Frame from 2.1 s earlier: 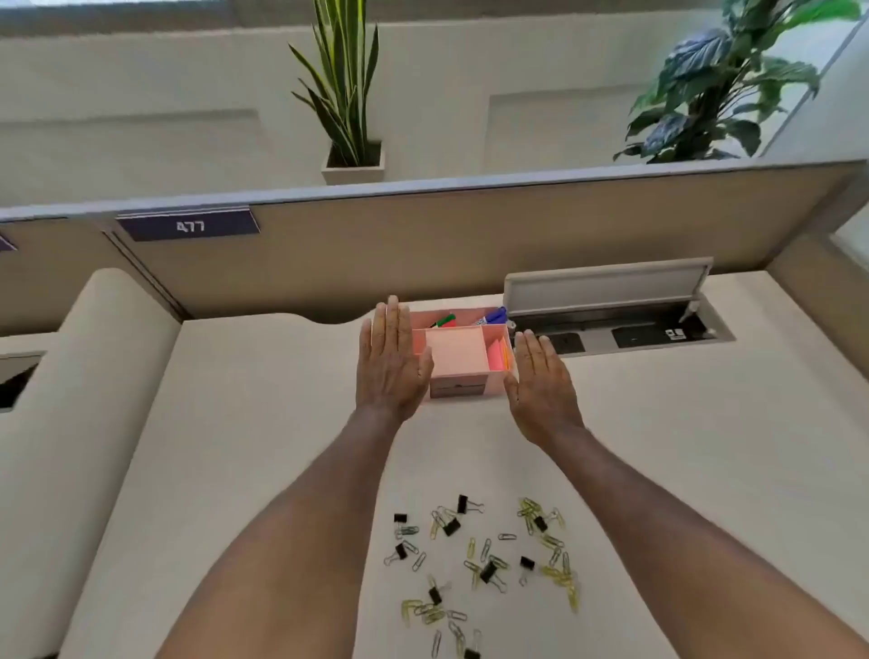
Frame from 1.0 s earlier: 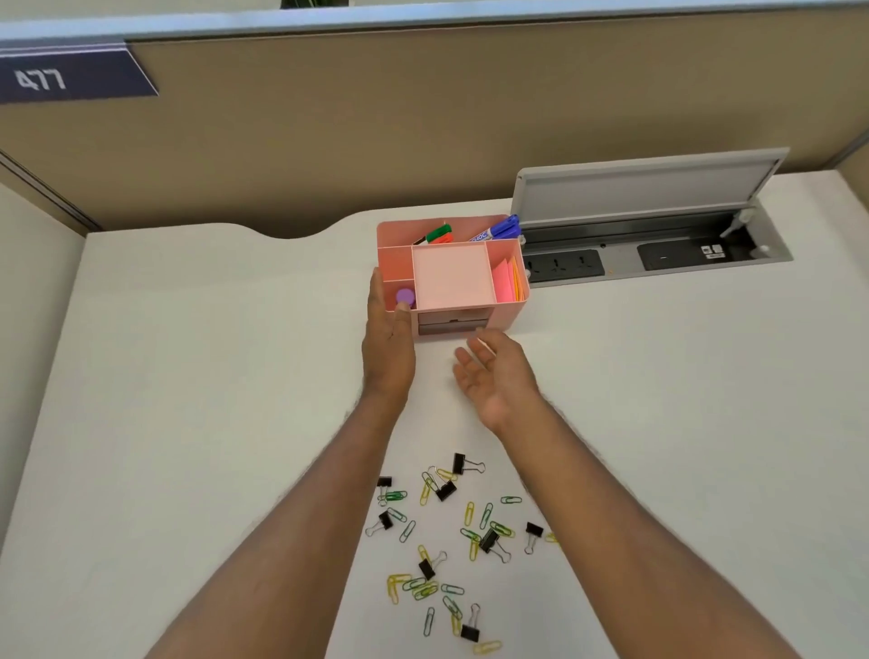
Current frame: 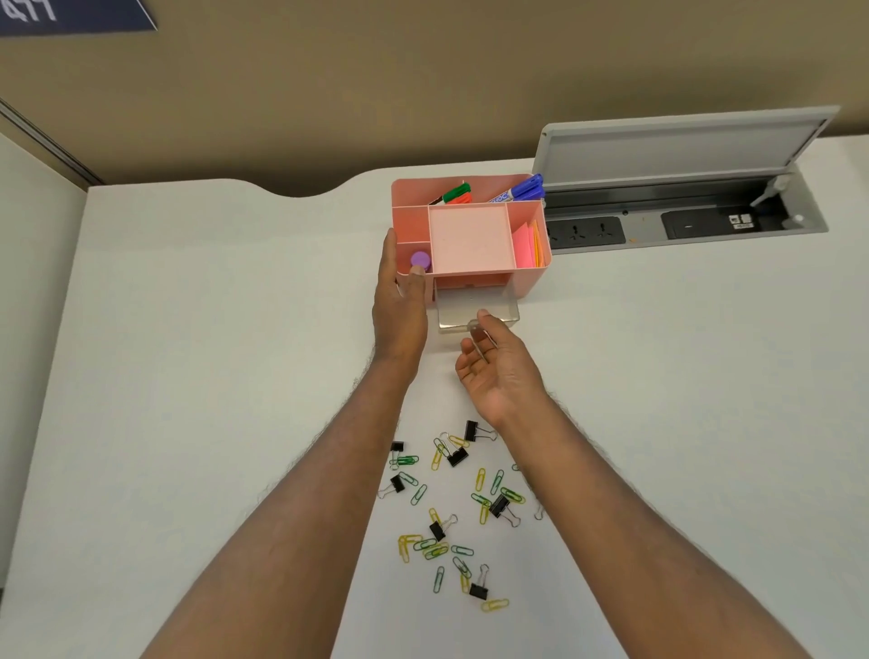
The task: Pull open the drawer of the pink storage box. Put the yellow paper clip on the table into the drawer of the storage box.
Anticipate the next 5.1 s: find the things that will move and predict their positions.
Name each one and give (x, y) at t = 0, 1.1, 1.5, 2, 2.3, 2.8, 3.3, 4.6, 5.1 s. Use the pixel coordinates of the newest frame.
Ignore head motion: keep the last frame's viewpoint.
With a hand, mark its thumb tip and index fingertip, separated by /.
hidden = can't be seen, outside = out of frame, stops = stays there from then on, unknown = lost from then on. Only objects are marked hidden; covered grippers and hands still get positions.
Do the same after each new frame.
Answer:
bunch of yellow and green paper clips: (422, 548) (422, 548) (434, 569) (438, 574) (439, 572) (445, 569) (433, 529) (489, 319) (480, 318)
bunch of yellow paper clips: (583, 513) (583, 513) (583, 513) (583, 513) (590, 518) (568, 515) (564, 520) hidden (477, 315)
left hand: (422, 253)/(391, 232) (416, 573)/(410, 521) (416, 565)/(421, 562) (421, 576)/(434, 565) (431, 585)/(434, 563) (426, 577)/(435, 571) (418, 545)/(426, 542) (467, 341)/(479, 330) (438, 599)/(436, 566)
right hand: (472, 317)/(471, 324) (504, 609)/(504, 560) (492, 616)/(497, 591) (571, 582)/(563, 569) (586, 532)/(605, 513) (588, 535)/(579, 521) (575, 518)/(577, 512) (581, 465)/(573, 455) (468, 611)/(475, 543)

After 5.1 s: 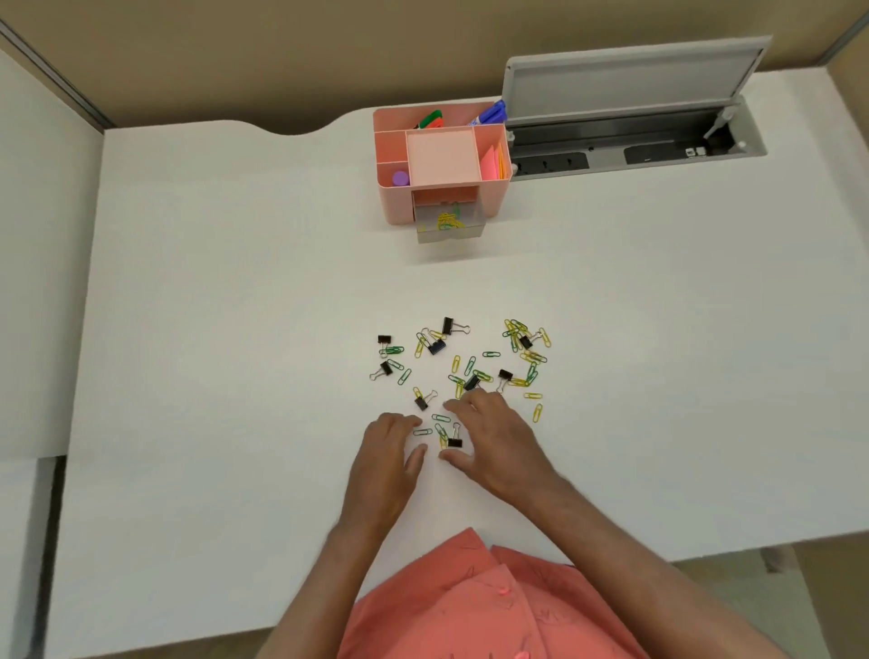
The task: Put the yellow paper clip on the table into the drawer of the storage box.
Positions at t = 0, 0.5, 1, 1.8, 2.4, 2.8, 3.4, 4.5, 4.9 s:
bunch of green and yellow paper clips: (441, 429) (440, 430) (456, 388) (461, 360) (457, 361) (458, 366) (461, 327) (447, 219) hidden
green paper clip: (422, 432) (428, 434) (414, 415) (411, 406) (409, 374) (413, 372) hidden hidden hidden
left hand: (420, 452)/(418, 427) (419, 438)/(421, 441) (413, 426)/(414, 408) (401, 414)/(410, 409) (398, 377)/(403, 376) (391, 383)/(403, 378) (398, 384)/(411, 371) (408, 385)/(417, 378) (405, 387)/(417, 392)
right hand: (444, 455)/(449, 407) (442, 440)/(448, 433) (463, 401)/(457, 396) (471, 362)/(470, 368) (466, 364)/(460, 360) (469, 372)/(470, 374) (466, 332)/(464, 328) (494, 328)/(483, 319) (488, 378)/(488, 351)

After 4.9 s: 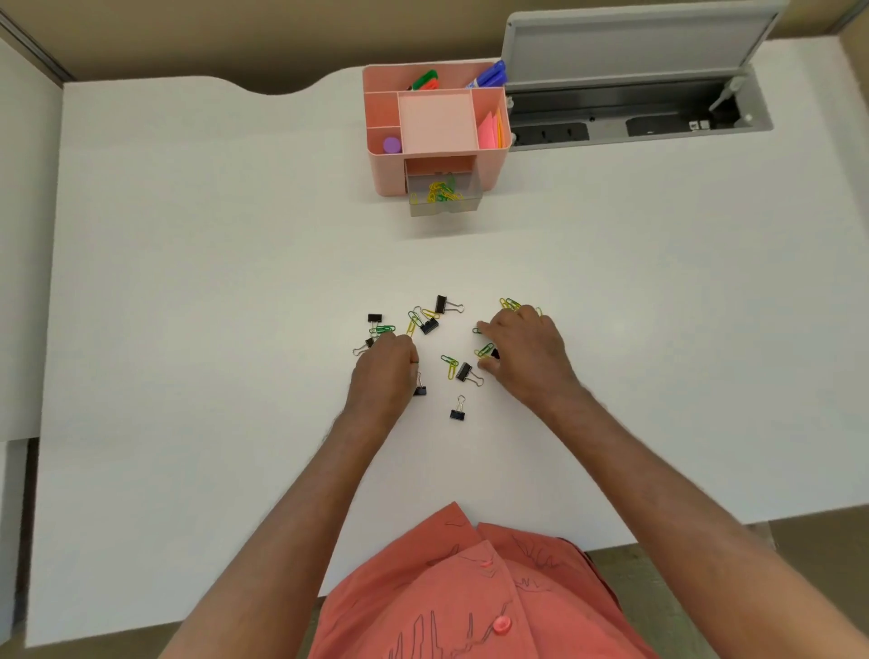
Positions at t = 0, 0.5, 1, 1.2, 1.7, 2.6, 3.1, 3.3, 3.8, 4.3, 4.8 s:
green paper clip: hidden (424, 311) (448, 177) (446, 183) hidden hidden hidden hidden hidden hidden hidden
small bunch of green paper clips: (485, 351) (478, 341) (480, 341) (488, 306) (445, 183) (443, 192) hidden hidden hidden hidden hidden
bunch of yellow and green paper clips: (413, 322) (413, 322) (413, 322) (413, 322) (413, 322) (423, 332) (432, 336) (432, 338) (421, 343) (418, 311) (449, 176)
left hand: (396, 368)/(409, 373) (425, 310)/(421, 315) (439, 169)/(442, 166) (421, 185)/(426, 180) (410, 331)/(405, 298) (413, 335)/(416, 326) (417, 333)/(422, 339) (415, 342)/(422, 346) (411, 350)/(415, 351) (414, 314)/(422, 309) (437, 173)/(440, 167)
right hand: (482, 359)/(482, 331) (495, 357)/(496, 357) (492, 348)/(488, 344) (486, 303)/(482, 299) (454, 167)/(453, 164) (433, 312)/(436, 309) (468, 346)/(456, 340) (459, 364)/(453, 354) (452, 361)/(454, 354) (458, 362)/(455, 352) (467, 374)/(457, 356)

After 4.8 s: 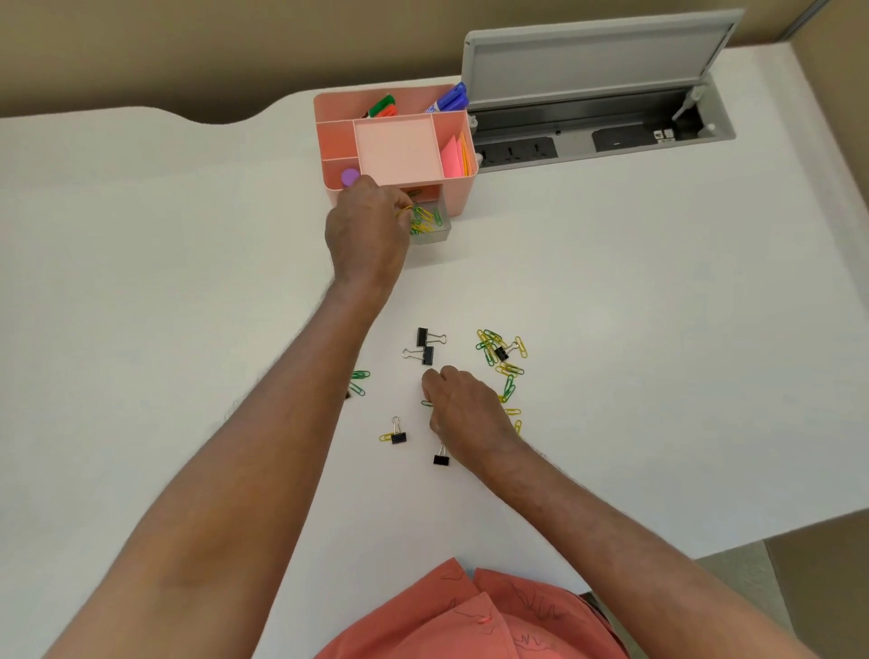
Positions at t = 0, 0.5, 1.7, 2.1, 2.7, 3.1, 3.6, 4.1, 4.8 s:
pair of green and yellow paper clips: (428, 404) (435, 261) (413, 223) hidden hidden hidden hidden hidden hidden
small bunch of green paper clips: (360, 375) hidden (366, 366) (364, 383) (364, 387) (380, 397) (382, 400) hidden hidden
left hand: (401, 207)/(404, 200) (381, 351)/(384, 334) (355, 399)/(352, 366) (354, 396)/(354, 377) (351, 390)/(355, 383) (359, 407)/(364, 407) (371, 409)/(380, 394) (377, 437)/(382, 422) (374, 439)/(385, 446)
right hand: (449, 414)/(437, 396) (445, 260)/(435, 256) (477, 390)/(466, 387) (473, 421)/(469, 403) (465, 409)/(468, 406) (472, 406)/(468, 405) (536, 407)/(534, 404) (521, 440)/(508, 414) (523, 429)/(518, 428)

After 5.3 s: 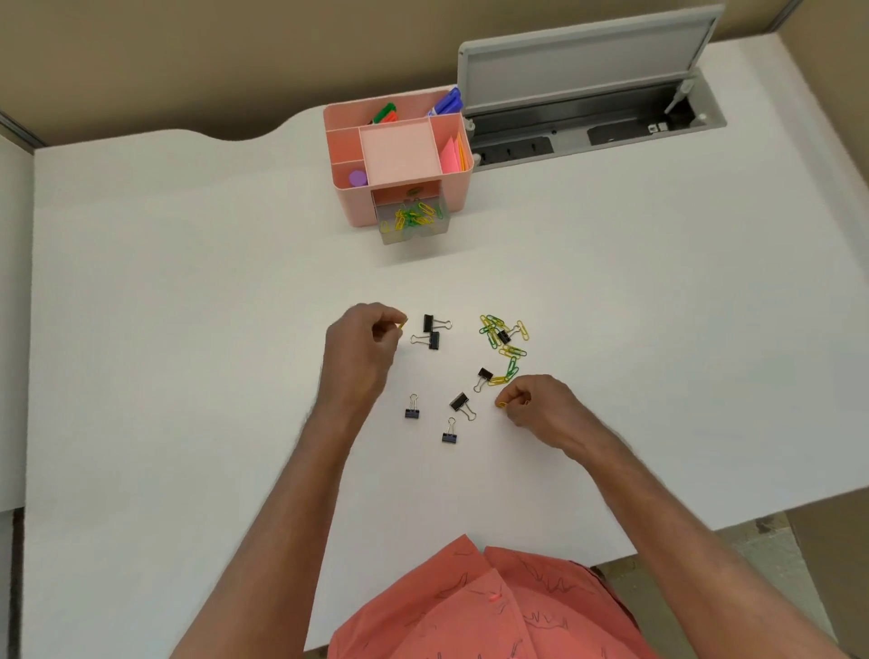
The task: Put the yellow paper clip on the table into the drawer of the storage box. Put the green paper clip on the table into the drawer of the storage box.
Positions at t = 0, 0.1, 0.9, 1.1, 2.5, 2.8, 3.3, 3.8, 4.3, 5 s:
small bunch of green paper clips: (399, 326) (406, 277) (407, 214) hidden hidden hidden hidden hidden hidden hidden
pair of yellow paper clips: (501, 404) (497, 398) (409, 198) (406, 209) hidden hidden hidden hidden hidden hidden
green paper clip: (369, 370) (369, 370) (369, 370) (369, 370) (388, 380) (393, 380) (404, 216) (405, 214) hidden hidden
bunch of yellow and green paper clips: (511, 368) (511, 368) (511, 368) (511, 368) (501, 370) (503, 377) (516, 376) (458, 239) (411, 206) hidden
left hand: (388, 330)/(402, 320) (394, 277)/(408, 267) (357, 320)/(372, 307) (352, 380)/(361, 359) (361, 381)/(371, 389) (375, 385)/(381, 390) (393, 220)/(397, 211) (390, 250)/(395, 239) (435, 348)/(440, 336) (479, 331)/(485, 324)
right hand: (519, 406)/(502, 407) (511, 405)/(497, 403) (432, 196)/(412, 196) (431, 200)/(413, 199) (512, 387)/(513, 379) (525, 391)/(518, 384) (518, 378)/(512, 378) (452, 242)/(448, 240) (448, 187)/(435, 183) (526, 345)/(522, 329)

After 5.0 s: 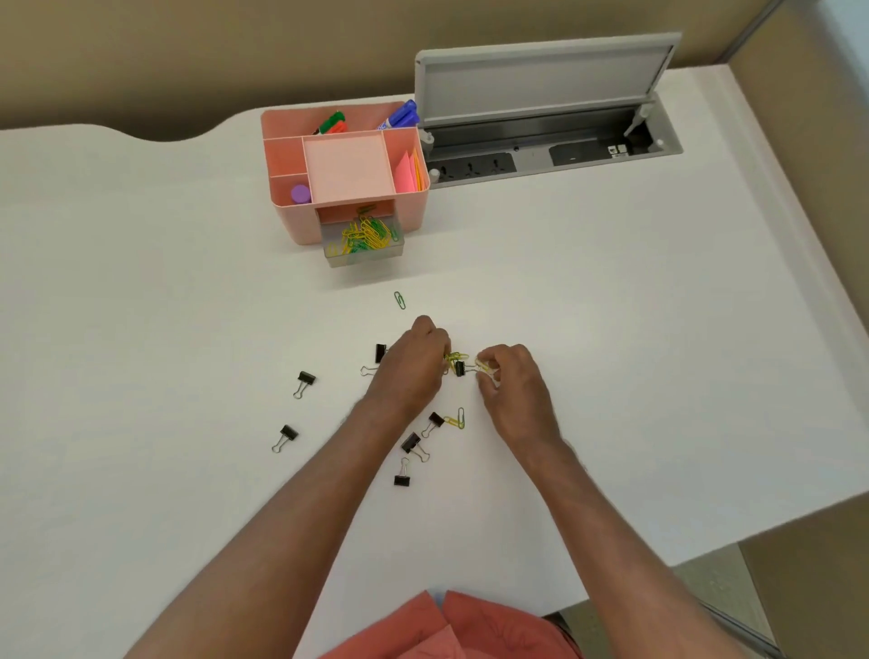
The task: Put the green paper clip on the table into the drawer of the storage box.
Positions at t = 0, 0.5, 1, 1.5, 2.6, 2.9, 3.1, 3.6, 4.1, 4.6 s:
bunch of yellow and green paper clips: (452, 360) (436, 377) (415, 395) (377, 345) (362, 236) hidden hidden hidden hidden hidden
green paper clip: (399, 300) (399, 300) (399, 300) (424, 348) (445, 323) (393, 213) (364, 220) hidden hidden hidden
left hand: (436, 363)/(442, 355) (415, 377)/(426, 378) (398, 398)/(403, 395) (363, 342)/(364, 337) (435, 413)/(438, 396) (442, 400)/(429, 384) (424, 402)/(425, 386) (408, 392)/(421, 378) (416, 399)/(413, 375) (402, 401)/(416, 402)
right hand: (485, 379)/(480, 361) (482, 374)/(471, 364) (426, 294)/(407, 286) (422, 373)/(424, 341) (450, 331)/(443, 323) (403, 223)/(390, 215) (381, 213)/(364, 209) (465, 373)/(457, 363) (452, 389)/(448, 385) (466, 391)/(467, 390)

